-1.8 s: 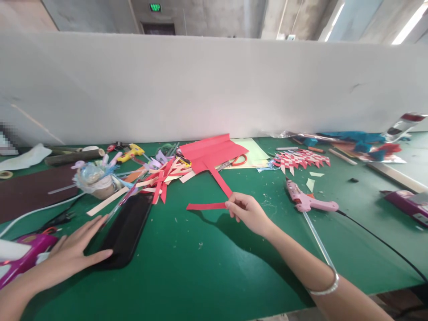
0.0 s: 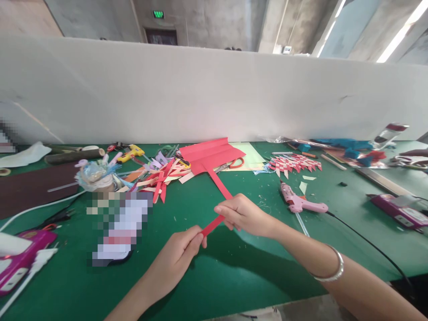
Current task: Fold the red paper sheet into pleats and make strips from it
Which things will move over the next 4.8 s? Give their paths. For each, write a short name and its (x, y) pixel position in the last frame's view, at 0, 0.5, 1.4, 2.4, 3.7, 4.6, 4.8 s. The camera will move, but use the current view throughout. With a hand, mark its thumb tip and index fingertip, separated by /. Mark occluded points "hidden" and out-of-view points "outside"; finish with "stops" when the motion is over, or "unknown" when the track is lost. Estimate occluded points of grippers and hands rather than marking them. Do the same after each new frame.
short red paper strip: (213, 226) (205, 220) (189, 218) (179, 205) (172, 206) stops
long red paper strip: (225, 193) (225, 193) (225, 193) (225, 193) (214, 228) (221, 229) (220, 230)
left hand: (197, 230)/(197, 251) (182, 231)/(178, 251) (171, 232)/(161, 252) (174, 227)/(174, 214) (205, 230)/(203, 222) (203, 235)/(202, 240) (201, 236)/(200, 241)
right hand: (208, 207)/(226, 225) (208, 201)/(228, 211) (198, 198)/(205, 201) (176, 192)/(179, 191) (214, 220)/(215, 223) (217, 241)/(216, 236) (215, 237)/(217, 239)

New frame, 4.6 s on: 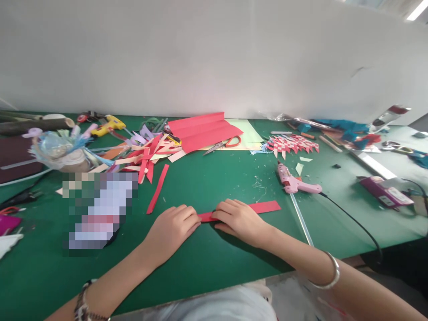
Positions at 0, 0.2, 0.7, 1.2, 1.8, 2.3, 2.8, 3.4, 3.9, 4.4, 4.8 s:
left hand: (194, 218)/(192, 222) (192, 219)/(191, 224) (188, 218)/(184, 224) (177, 219)/(171, 226) (175, 216)/(168, 225) (170, 217)/(165, 225) (168, 216)/(163, 224) (172, 227)/(191, 220) (190, 246)/(189, 218) (191, 249)/(191, 217) (192, 245)/(192, 218)
right hand: (209, 223)/(208, 218) (207, 219)/(209, 220) (202, 220)/(205, 222) (195, 216)/(200, 220) (195, 216)/(203, 218) (196, 215)/(202, 217) (196, 213)/(201, 215) (194, 213)/(200, 214) (194, 214)/(201, 214) (210, 212)/(214, 212) (223, 211)/(224, 215)

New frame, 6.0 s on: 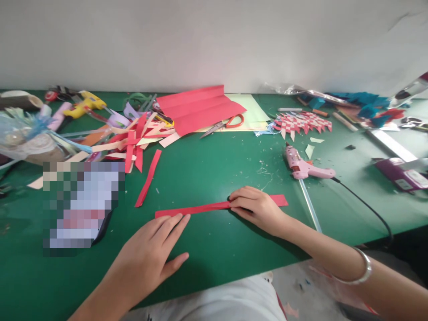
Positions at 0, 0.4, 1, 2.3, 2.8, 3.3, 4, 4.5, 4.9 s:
long red paper strip: (222, 206) (212, 212) (207, 211) (200, 209) (201, 210) (198, 208) stops
left hand: (182, 248)/(186, 216) (187, 222)/(192, 206) (192, 210)/(191, 218) (179, 203)/(175, 215) (122, 182)/(112, 162) (170, 210)/(182, 210) (174, 209)/(178, 213) (165, 210)/(162, 219) (164, 211)/(159, 220)
right hand: (227, 206)/(224, 209) (215, 208)/(213, 211) (208, 211)/(210, 214) (200, 205)/(205, 210) (202, 205)/(205, 211) (200, 204)/(206, 211) (190, 203)/(200, 211) (199, 204)/(206, 208) (198, 203)/(208, 206)

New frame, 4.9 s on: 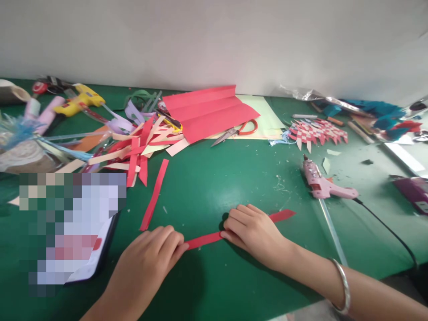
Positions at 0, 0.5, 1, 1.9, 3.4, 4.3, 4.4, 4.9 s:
left hand: (178, 240)/(172, 250) (152, 254)/(157, 249) (187, 265)/(206, 241) (239, 296)/(226, 237) (236, 285)/(229, 234) (236, 285)/(229, 234) (237, 284)/(229, 235) (236, 281)/(229, 234)
right hand: (216, 228)/(225, 230) (216, 227)/(225, 230) (214, 230)/(223, 231) (242, 224)/(247, 225) (262, 214)/(266, 218) (269, 211)/(273, 215) (270, 211)/(274, 215) (278, 207)/(275, 206)

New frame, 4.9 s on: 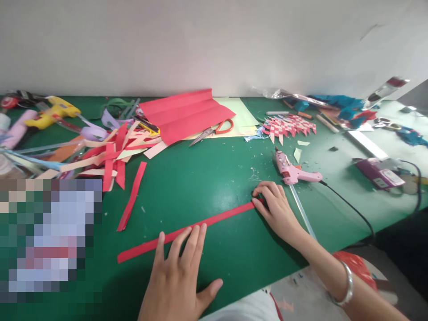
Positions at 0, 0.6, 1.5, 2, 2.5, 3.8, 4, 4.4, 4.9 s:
long red paper strip: (197, 226) (196, 228) (198, 229) (196, 230) (199, 230) (199, 234) (204, 228) (204, 258) (168, 258)
left hand: (211, 268)/(202, 225) (209, 269)/(203, 229) (187, 282)/(185, 237) (152, 306)/(141, 256) (150, 306)/(137, 260) (166, 255)/(163, 255) (177, 247)/(173, 254) (180, 272)/(178, 296) (123, 281)/(121, 309)
right hand: (250, 196)/(248, 196) (239, 225)/(222, 204) (232, 248)/(222, 214) (234, 248)/(223, 214) outside/(152, 248) (192, 228)/(195, 230) (186, 236)/(189, 235) (209, 245)/(212, 251) (260, 188)/(258, 196)

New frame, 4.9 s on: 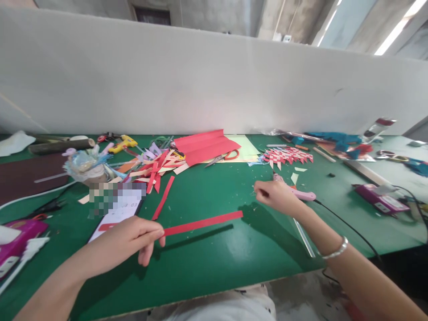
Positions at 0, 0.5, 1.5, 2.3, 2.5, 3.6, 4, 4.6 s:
long red paper strip: (187, 227) (194, 224) (203, 211) (203, 217) (215, 215) (180, 227) (148, 240) (225, 196)
left hand: (163, 229)/(157, 252) (184, 220)/(187, 228) (144, 208)/(139, 221) (197, 216)/(192, 228) (208, 213)/(197, 230) (186, 223)/(185, 233) (197, 223)/(190, 237) (137, 200)/(133, 211)
right hand: (253, 193)/(252, 199) (212, 220)/(215, 226) (244, 207)/(256, 219) (230, 205)/(231, 211) (213, 215)/(215, 221) (217, 220)/(219, 227) (209, 229)/(214, 243) (258, 195)/(263, 209)

